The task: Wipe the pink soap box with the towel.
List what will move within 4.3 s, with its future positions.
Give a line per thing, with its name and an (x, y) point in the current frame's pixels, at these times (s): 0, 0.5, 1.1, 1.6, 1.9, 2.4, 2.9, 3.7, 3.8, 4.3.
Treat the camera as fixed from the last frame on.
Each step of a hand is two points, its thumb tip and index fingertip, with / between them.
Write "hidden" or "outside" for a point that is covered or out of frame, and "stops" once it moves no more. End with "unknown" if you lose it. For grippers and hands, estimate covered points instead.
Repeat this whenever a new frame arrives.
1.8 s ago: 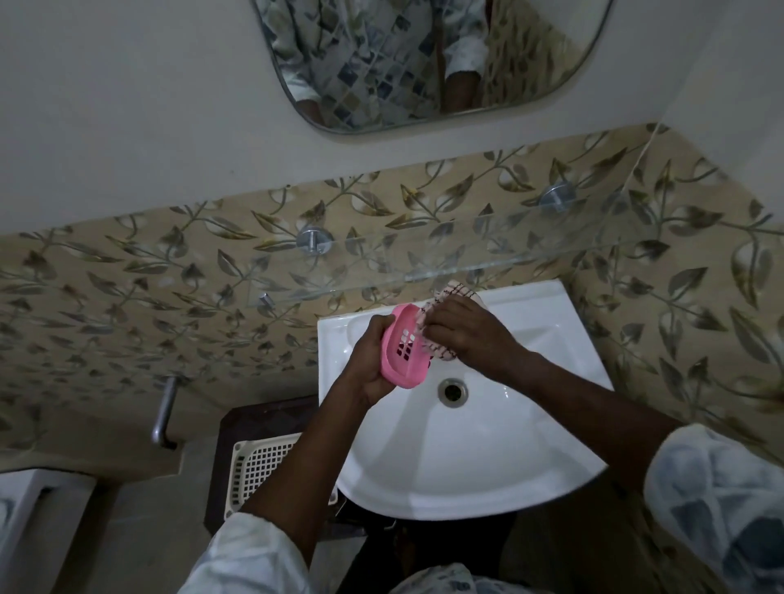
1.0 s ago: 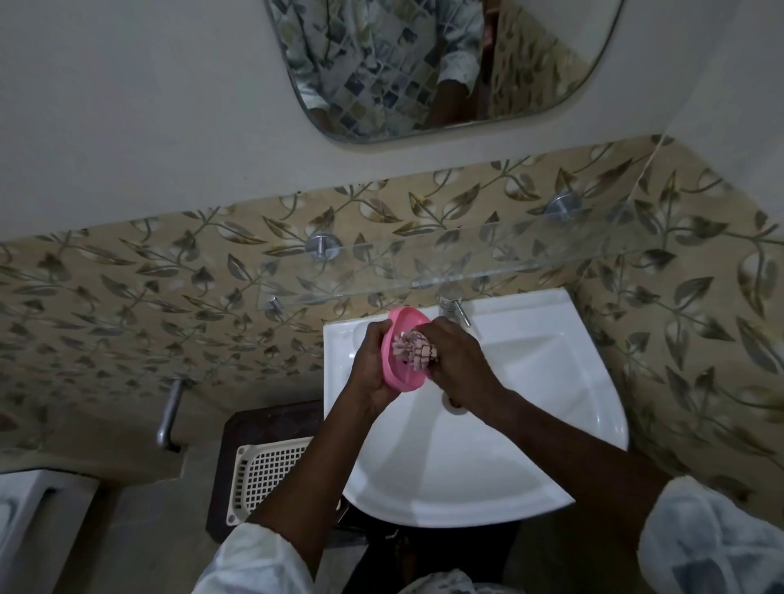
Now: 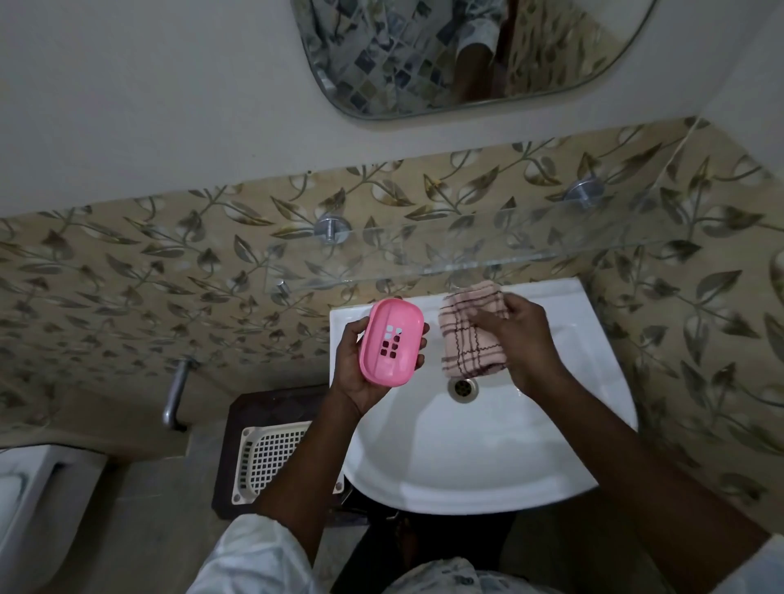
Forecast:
pink plastic soap box: (392, 342) (397, 342) (399, 334) (386, 331) (392, 329) (400, 323) (394, 322) (391, 326) (402, 329) (391, 320)
pink checked towel: (473, 331) (417, 331) (415, 324) (485, 335) (481, 344) (454, 299) (450, 310) (417, 357) (423, 355) (418, 350)
left hand: (380, 320)/(417, 326) (400, 320)/(429, 322) (392, 313)/(426, 318) (369, 307)/(410, 310) (377, 309)/(419, 310) (384, 307)/(424, 305) (377, 304)/(415, 303) (378, 319)/(409, 303) (383, 320)/(413, 306) (372, 313)/(406, 295)
right hand: (469, 315)/(472, 304) (424, 344)/(408, 336) (422, 344)/(409, 321) (483, 318)/(477, 307) (487, 338)/(483, 326) (454, 308)/(462, 283) (466, 300)/(461, 283) (440, 364)/(408, 354) (444, 357)/(415, 357) (423, 363)/(415, 342)

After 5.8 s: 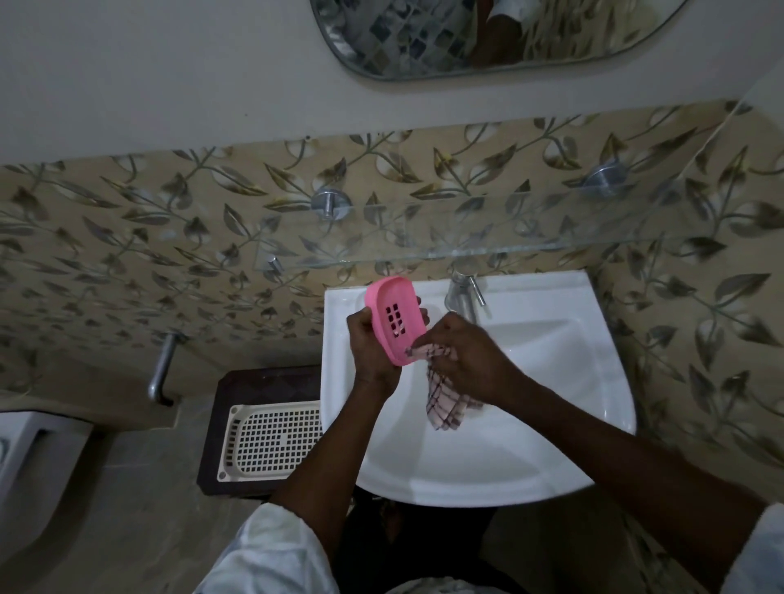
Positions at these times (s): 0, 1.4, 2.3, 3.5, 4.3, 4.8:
pink plastic soap box: (396, 320) (410, 322) (409, 321) (407, 343) (425, 349) (422, 341)
pink checked towel: (445, 389) (440, 349) (448, 379) (487, 348) (480, 342) (499, 300)
left hand: (376, 307)/(412, 294) (388, 306)/(418, 310) (386, 304)/(416, 311) (395, 312)/(434, 315) (401, 325)/(433, 330) (401, 315)/(437, 322)
right hand: (433, 358)/(416, 342) (434, 359)/(421, 339) (430, 345)/(427, 329) (498, 327)/(488, 306) (482, 331)/(463, 314) (492, 300)/(500, 283)

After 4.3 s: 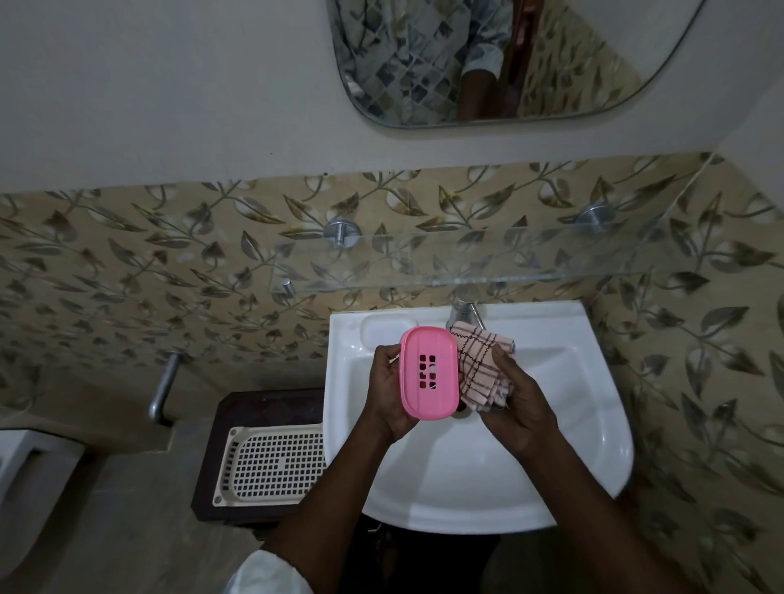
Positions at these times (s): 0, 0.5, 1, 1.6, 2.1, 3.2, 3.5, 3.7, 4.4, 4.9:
pink plastic soap box: (429, 372) (425, 365) (417, 364) (423, 352) (426, 359) (435, 352) (428, 348) (420, 358) (434, 384) (431, 366)
pink checked towel: (481, 366) (499, 327) (441, 347) (451, 344) (440, 376) (441, 383) (454, 368) (451, 339) (422, 333) (433, 334)
left hand: (406, 348)/(436, 354) (406, 339)/(440, 347) (418, 332)/(448, 340) (429, 330)/(425, 320) (396, 316)/(452, 346) (403, 316)/(447, 343) (411, 333)/(457, 341) (387, 328)/(433, 328) (413, 337)/(442, 343) (402, 330)/(434, 336)
right hand: (483, 356)/(465, 339) (493, 327)/(500, 311) (460, 362)/(441, 355) (440, 323)/(430, 325) (435, 397)/(434, 365) (436, 398)/(440, 375) (441, 328)/(436, 339) (461, 304)/(444, 309) (449, 354)/(423, 326) (456, 359)/(434, 329)

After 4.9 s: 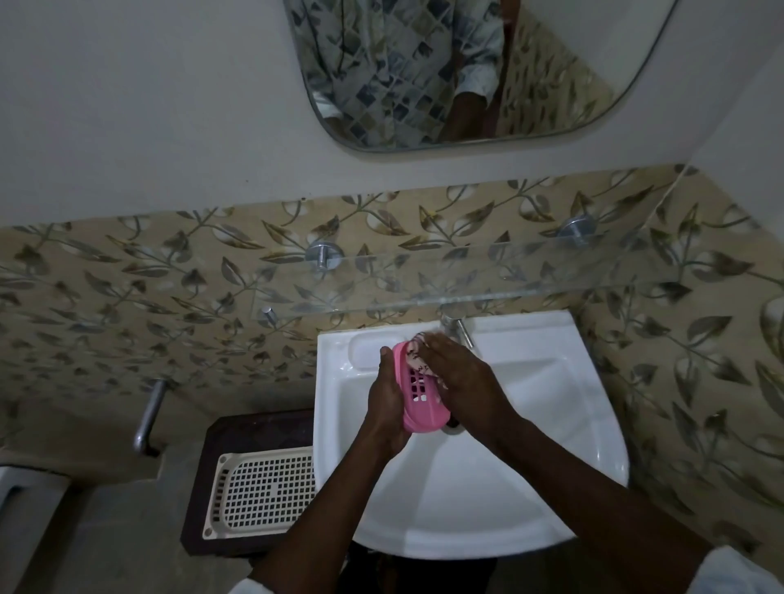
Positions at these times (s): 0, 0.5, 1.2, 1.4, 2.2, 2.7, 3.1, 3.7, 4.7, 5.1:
pink plastic soap box: (420, 387) (409, 373) (404, 367) (406, 372) (389, 370) (416, 386) (411, 375) (415, 384) (420, 415) (422, 387)
pink checked towel: (420, 355) (444, 421) (452, 385) (483, 364) (484, 377) (431, 358) (428, 355) (432, 362) (428, 366) (443, 350)
left hand: (389, 351)/(422, 355) (377, 345)/(417, 357) (362, 336)/(418, 347) (365, 341)/(424, 353) (389, 360)/(390, 354) (415, 363)/(423, 382) (413, 358)/(419, 363) (415, 380)/(426, 389) (434, 390)/(446, 387) (423, 372)/(436, 380)
right hand: (444, 380)/(421, 350) (447, 397)/(425, 385) (469, 399)/(447, 387) (482, 356)/(469, 335) (481, 373)/(480, 359) (436, 377)/(415, 338) (431, 368)/(424, 328) (448, 383)/(426, 345) (442, 381)/(429, 349) (444, 366)/(434, 331)

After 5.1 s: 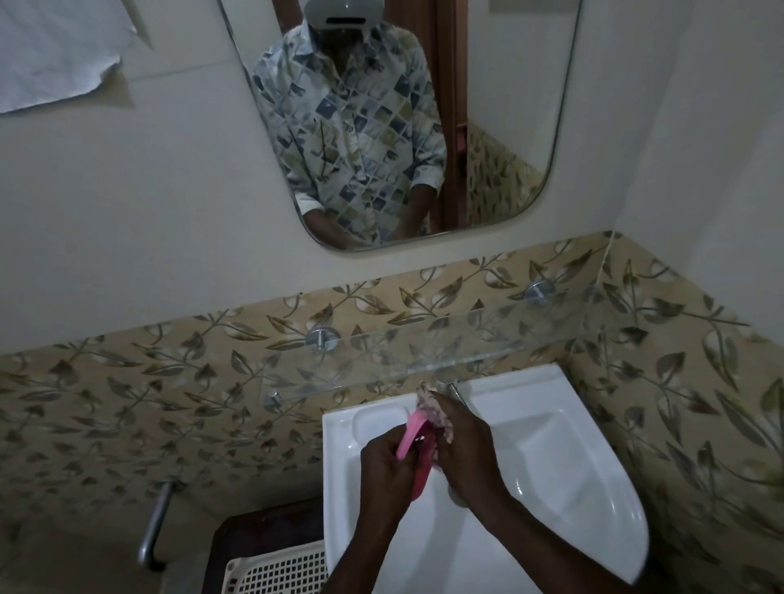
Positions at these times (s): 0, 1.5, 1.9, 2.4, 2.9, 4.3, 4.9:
pink plastic soap box: (419, 452) (409, 447) (418, 446) (398, 444) (402, 455) (426, 453) (418, 468)
pink checked towel: (435, 414) (437, 418) (434, 410) (436, 479) (397, 423) (459, 471) (413, 425)
left hand: (418, 437)/(431, 443) (418, 443)/(423, 432) (407, 424)/(419, 437) (363, 418)/(408, 422) (377, 422)/(413, 420) (413, 414)/(415, 412) (407, 423)/(442, 428)
right hand: (438, 429)/(424, 396) (435, 429)/(424, 398) (432, 424)/(428, 392) (428, 463)/(421, 452) (404, 442)/(398, 418) (442, 449)/(434, 439) (423, 447)/(411, 418)

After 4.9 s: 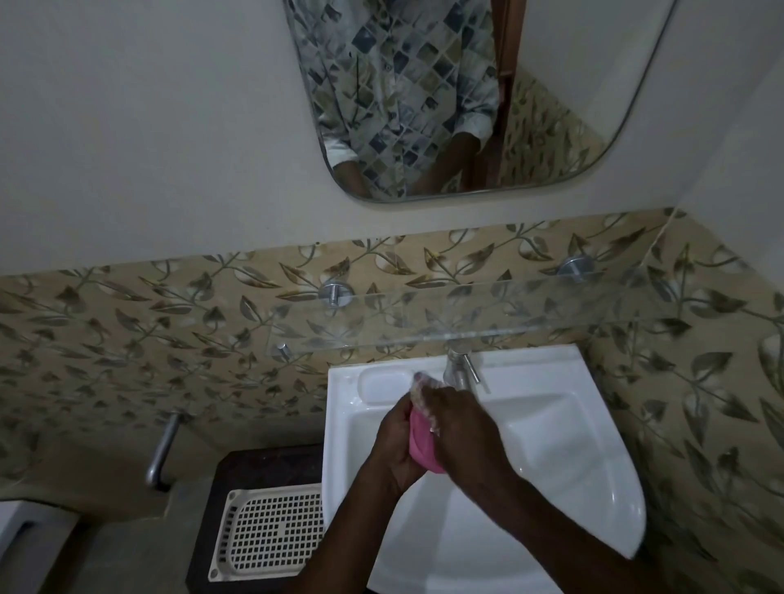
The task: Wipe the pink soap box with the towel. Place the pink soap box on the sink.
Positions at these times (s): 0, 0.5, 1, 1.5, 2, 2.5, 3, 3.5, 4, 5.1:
pink plastic soap box: (424, 436) (429, 426) (423, 410) (413, 403) (408, 402) (414, 397) (425, 427) (395, 424) (512, 356) (510, 376)
pink checked towel: (424, 394) (423, 387) (456, 414) (420, 439) (445, 424) (440, 416) (478, 406) (415, 400) (388, 421) (407, 422)
left hand: (417, 391)/(453, 400) (410, 389)/(439, 392) (396, 371)/(424, 382) (396, 367)/(430, 385) (395, 366)/(430, 380) (397, 359)/(427, 371) (414, 396)/(454, 407) (358, 398)/(418, 400) (386, 434)/(367, 414) (398, 427)/(397, 420)
right hand: (432, 418)/(423, 387) (443, 401)/(423, 370) (450, 399)/(443, 402) (457, 457)/(416, 426) (471, 426)/(439, 402) (451, 430)/(427, 403) (472, 401)/(461, 397) (409, 482)/(401, 437) (553, 362)/(550, 351) (533, 363)/(537, 357)

